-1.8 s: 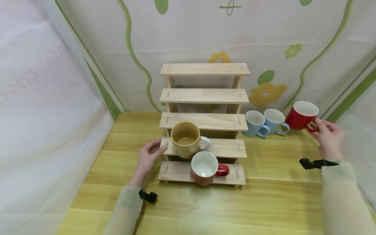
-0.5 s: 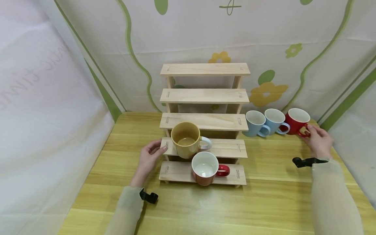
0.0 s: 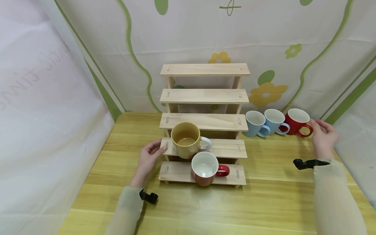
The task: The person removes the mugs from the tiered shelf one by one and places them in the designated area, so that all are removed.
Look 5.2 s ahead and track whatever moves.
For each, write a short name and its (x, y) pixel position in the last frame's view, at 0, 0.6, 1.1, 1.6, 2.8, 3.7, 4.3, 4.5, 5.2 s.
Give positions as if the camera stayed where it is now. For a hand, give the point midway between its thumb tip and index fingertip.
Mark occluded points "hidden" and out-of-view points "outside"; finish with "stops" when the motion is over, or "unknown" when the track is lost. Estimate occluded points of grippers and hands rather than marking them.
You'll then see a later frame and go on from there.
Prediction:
right hand: (316, 119) (323, 102) (307, 94) (272, 103) (217, 138) (203, 143) stops

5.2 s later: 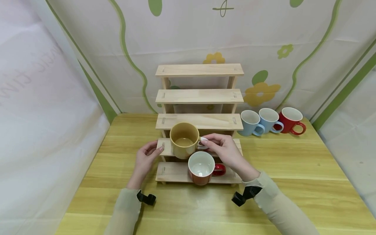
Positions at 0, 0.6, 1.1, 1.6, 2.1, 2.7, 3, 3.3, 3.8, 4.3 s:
yellow mug with white handle: (184, 140) (185, 140) (185, 140) (185, 139) (188, 135) (197, 134) (205, 133) (213, 131) (230, 126) (240, 122)
right hand: (201, 141) (203, 142) (202, 142) (202, 141) (206, 138) (217, 136) (225, 136) (234, 134) (250, 130) (262, 128)

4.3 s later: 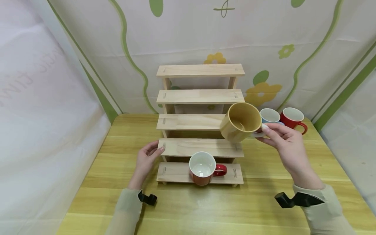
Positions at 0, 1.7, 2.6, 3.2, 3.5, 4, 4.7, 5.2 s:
yellow mug with white handle: (241, 122) (283, 113) (268, 137) (262, 143) (260, 143) (257, 142) stops
right hand: (263, 128) (307, 121) (286, 143) (281, 149) (278, 149) (274, 148) (271, 148) (279, 139)

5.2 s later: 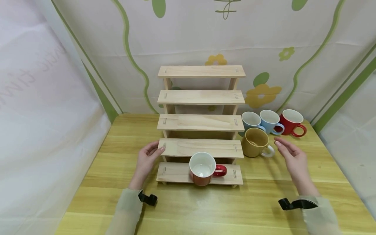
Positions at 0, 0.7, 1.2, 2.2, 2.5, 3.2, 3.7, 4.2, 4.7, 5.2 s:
right hand: (278, 141) (275, 135) (253, 144) (223, 169) (221, 169) (218, 171) (220, 169) (220, 170) stops

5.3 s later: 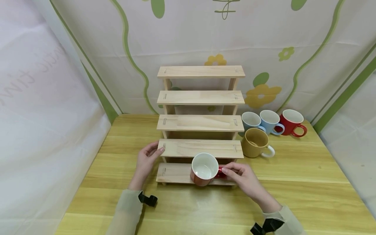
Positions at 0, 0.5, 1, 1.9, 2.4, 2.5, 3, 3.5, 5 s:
red mug with white inside: (204, 169) (205, 170) (205, 169) (215, 165) (227, 159) (230, 158) (243, 151) (253, 145) (291, 131)
right hand: (222, 172) (223, 173) (224, 173) (236, 169) (249, 165) (253, 164) (267, 159) (277, 155) (317, 141)

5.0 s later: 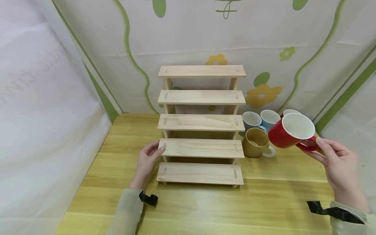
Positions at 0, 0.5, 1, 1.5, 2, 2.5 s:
red mug with white inside: (292, 131) (293, 129) (293, 130) (289, 136) (284, 139) (281, 139)
right hand: (318, 141) (316, 136) (315, 138) (309, 143) (302, 145) (298, 145)

